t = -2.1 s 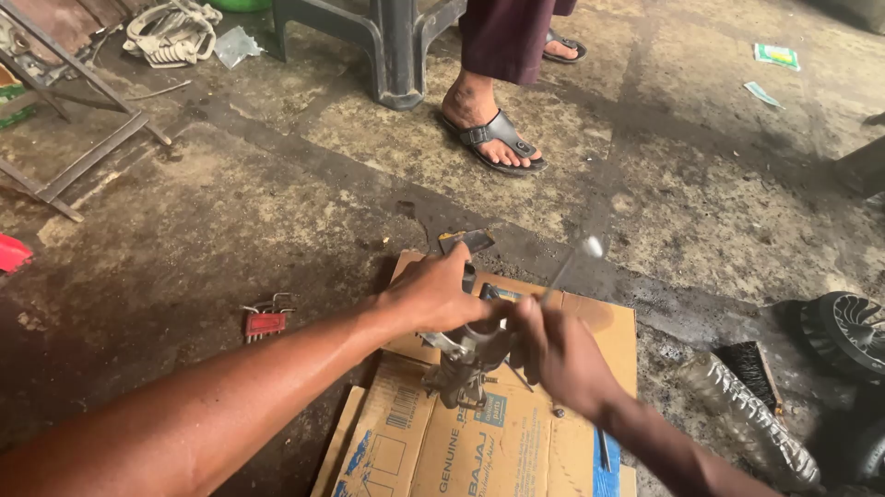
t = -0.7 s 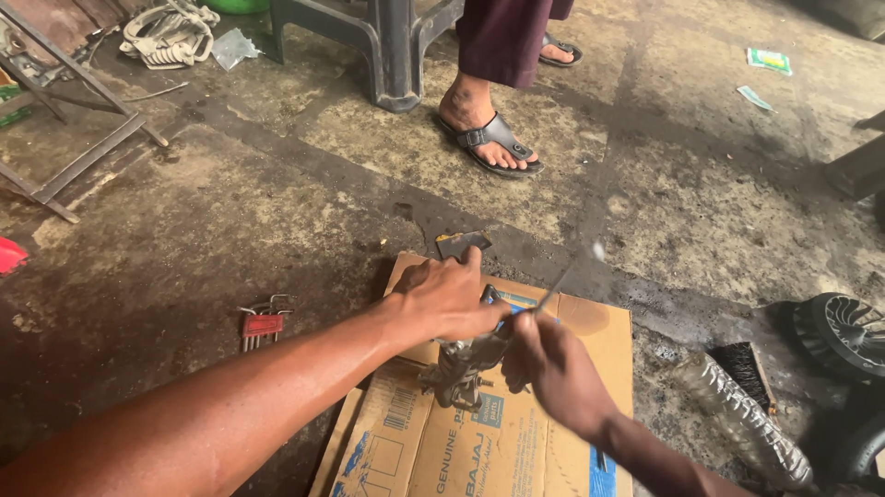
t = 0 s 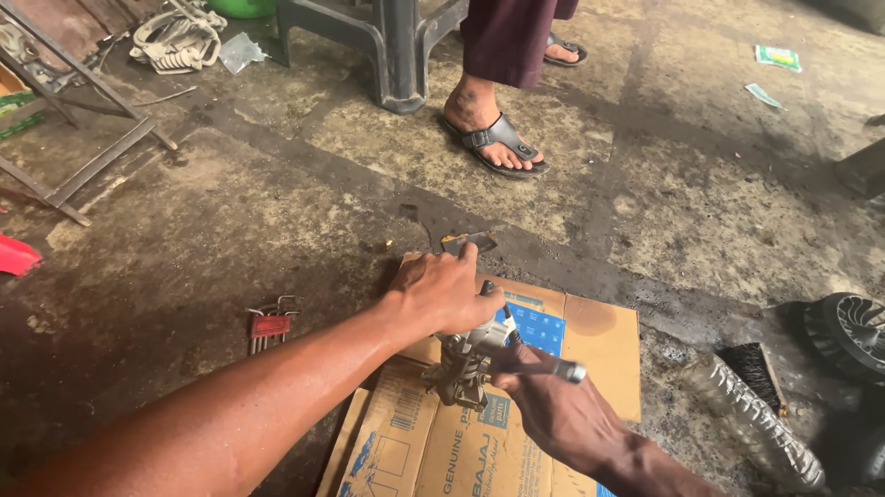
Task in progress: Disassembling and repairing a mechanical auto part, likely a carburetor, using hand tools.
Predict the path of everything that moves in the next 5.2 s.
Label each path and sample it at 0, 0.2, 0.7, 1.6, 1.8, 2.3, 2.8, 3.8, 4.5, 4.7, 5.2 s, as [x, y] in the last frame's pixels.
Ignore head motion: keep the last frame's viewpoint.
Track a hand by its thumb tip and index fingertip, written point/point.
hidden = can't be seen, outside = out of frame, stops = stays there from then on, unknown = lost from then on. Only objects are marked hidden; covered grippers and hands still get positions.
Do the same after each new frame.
offset ring spanner: [532, 366] [527, 382] [492, 433] [568, 316] [530, 378] [539, 309] [519, 390] [517, 407] [539, 305] [555, 312] [493, 434]
right hand: [508, 374]/[510, 371] [509, 382]/[500, 356] [520, 430]/[487, 417] [540, 328]/[525, 353] [501, 379]/[495, 375] [521, 316]/[502, 341] [500, 384]/[491, 368] [497, 391]/[493, 386] [525, 301]/[504, 338] [536, 316]/[518, 353] [500, 420]/[487, 412]

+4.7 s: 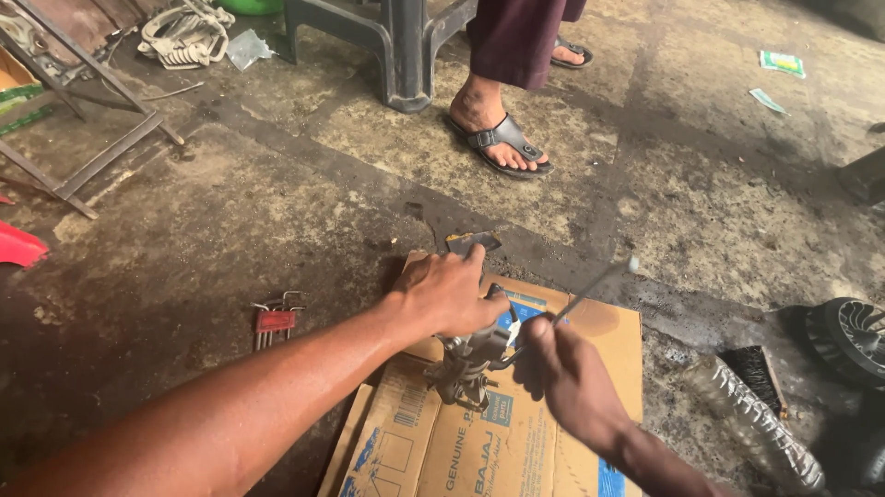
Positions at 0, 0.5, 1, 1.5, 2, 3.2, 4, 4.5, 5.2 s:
offset ring spanner: [561, 315] [499, 436] [558, 321] [485, 440] [482, 437] [486, 440] [566, 322] [483, 441] [563, 322]
right hand: [543, 318]/[524, 355] [506, 422]/[493, 413] [538, 326]/[523, 361] [500, 431]/[478, 410] [492, 436]/[482, 414] [487, 442]/[488, 413] [543, 331]/[528, 362] [494, 436]/[483, 420] [540, 330]/[528, 363]

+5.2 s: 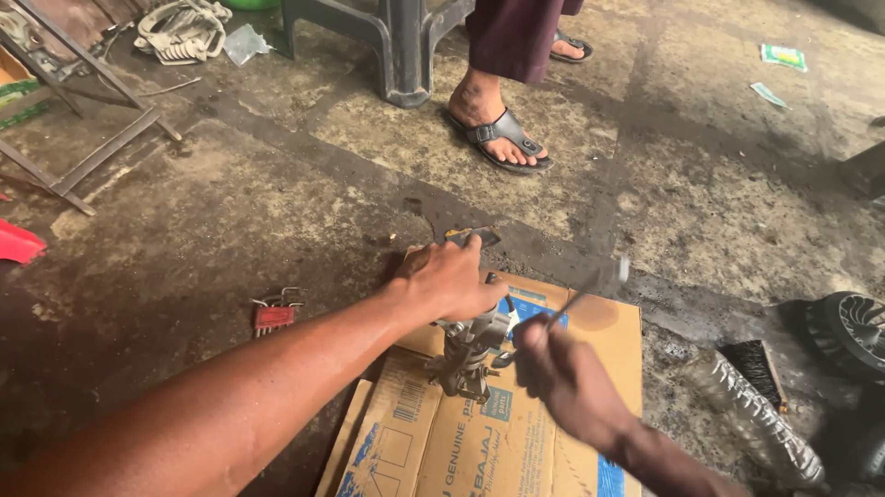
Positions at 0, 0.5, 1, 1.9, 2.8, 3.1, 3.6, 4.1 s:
offset ring spanner: [560, 313] [489, 427] [547, 297] [538, 352] [484, 423] [536, 295] [522, 402] [518, 386]
left hand: [500, 290]/[467, 233] [498, 289]/[463, 234] [502, 300]/[472, 238] [496, 291]/[459, 233] [489, 289]/[455, 232] [500, 298]/[466, 236] [488, 283]/[450, 231] [487, 284]/[449, 231]
right hand: [537, 321]/[525, 355] [495, 423]/[484, 403] [531, 297]/[509, 332] [487, 376]/[486, 371] [501, 420]/[473, 395] [512, 311]/[491, 332] [498, 384]/[493, 368] [480, 394]/[476, 378]

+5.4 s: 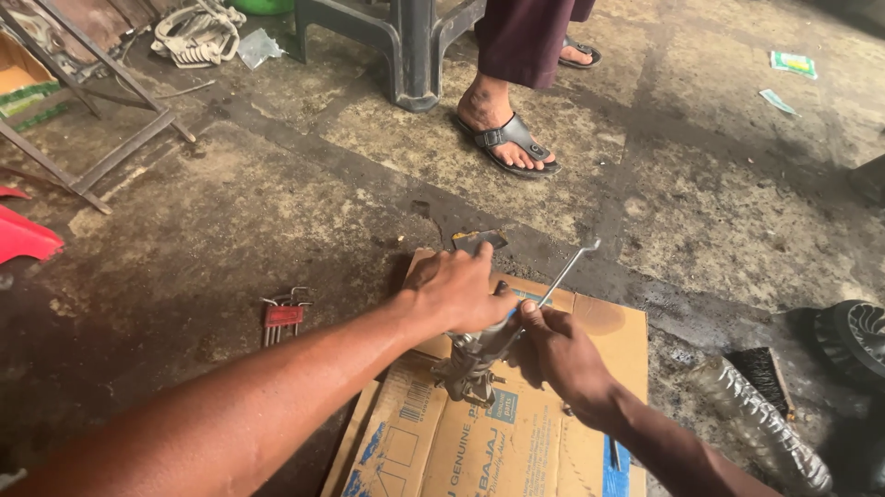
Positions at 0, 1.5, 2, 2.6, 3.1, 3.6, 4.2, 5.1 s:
offset ring spanner: [543, 300] [523, 401] [548, 314] [502, 422] [519, 378] [527, 369] [543, 294] [524, 416]
left hand: [511, 299]/[476, 241] [496, 286]/[459, 235] [495, 291]/[462, 236] [500, 294]/[466, 236] [496, 286]/[461, 234] [500, 299]/[465, 241] [497, 306]/[478, 250] [500, 282]/[468, 236]
right hand: [530, 303]/[509, 334] [525, 388]/[501, 369] [500, 339]/[485, 338] [519, 403]/[496, 392] [492, 374]/[489, 374] [491, 374]/[492, 370] [538, 288]/[519, 328] [515, 415]/[509, 398]

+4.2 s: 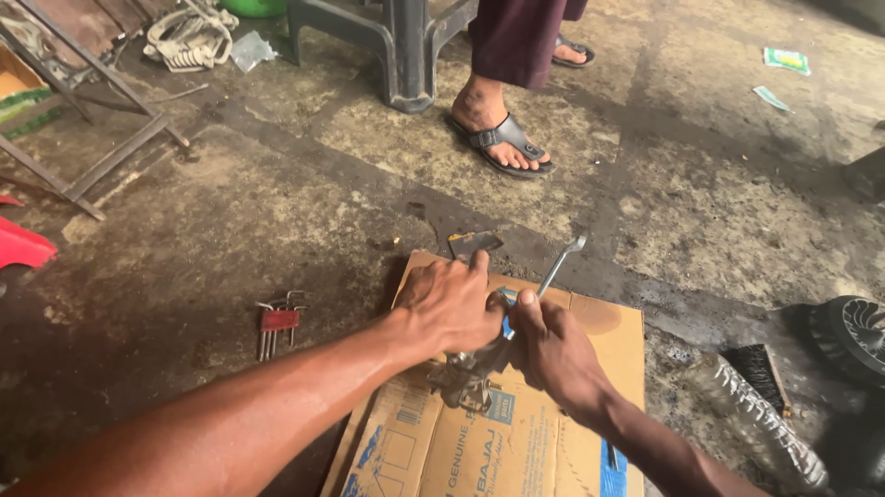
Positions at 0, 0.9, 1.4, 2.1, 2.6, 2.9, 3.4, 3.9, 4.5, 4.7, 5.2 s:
metal throttle body: [470, 366] [473, 348] [469, 348] [466, 364] [475, 373] [471, 376] [486, 385] [482, 366] [475, 355] [482, 352] [482, 364]
offset ring spanner: [536, 295] [518, 417] [491, 429] [504, 336] [520, 327] [521, 328] [538, 318] [544, 327] [531, 337] [535, 352] [549, 358]
left hand: [491, 308]/[472, 252] [494, 284]/[462, 238] [499, 291]/[458, 235] [492, 302]/[458, 238] [481, 317]/[461, 255] [484, 319]/[453, 259] [486, 326]/[461, 275] [498, 313]/[456, 258] [502, 297]/[455, 244] [510, 303]/[459, 255] [513, 307]/[452, 256]
right hand: [531, 290]/[513, 330] [509, 417]/[503, 400] [495, 435]/[486, 420] [489, 351]/[485, 355] [527, 279]/[519, 319] [525, 276]/[517, 318] [545, 259]/[532, 300] [559, 272]/[542, 315] [544, 323]/[526, 337] [524, 362]/[519, 358] [540, 302]/[538, 351]

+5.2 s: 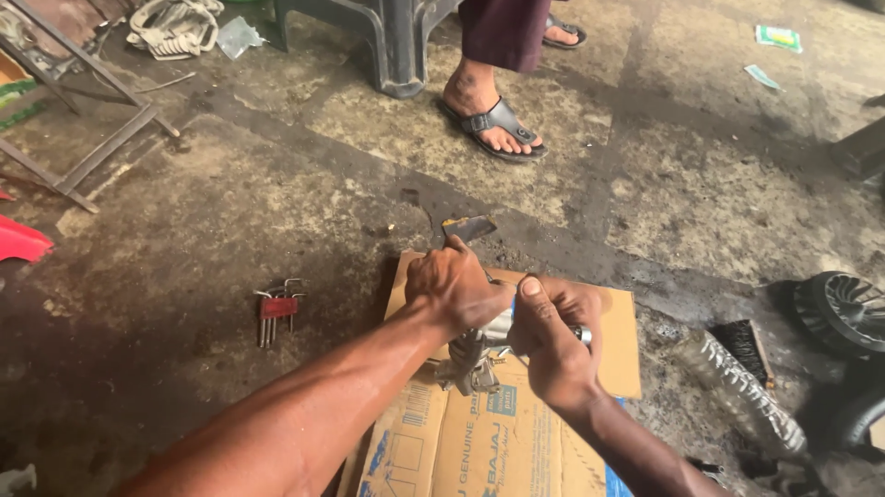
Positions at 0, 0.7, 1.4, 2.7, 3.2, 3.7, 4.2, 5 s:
metal throttle body: [474, 348] [476, 356] [468, 371] [453, 382] [466, 390] [465, 390] [461, 373] [437, 396]
offset ring spanner: [539, 340] [539, 345] [532, 361] [539, 451] stops
small bolt: hidden hidden hidden [568, 379] [567, 381] [566, 383] [550, 391] [523, 405]
left hand: [505, 291]/[443, 242] [520, 306]/[454, 265] [497, 322]/[435, 248] [415, 426]/[427, 377] [416, 424]/[443, 373] [444, 440]/[453, 378] [451, 396]/[453, 355] [425, 399]/[428, 397]
right hand: [530, 285]/[529, 333] [524, 299]/[527, 347] [503, 349]/[513, 349] [577, 394]/[587, 375] [588, 379]/[589, 384] [585, 382]/[578, 396] [579, 388]/[554, 392] [536, 401]/[527, 404]

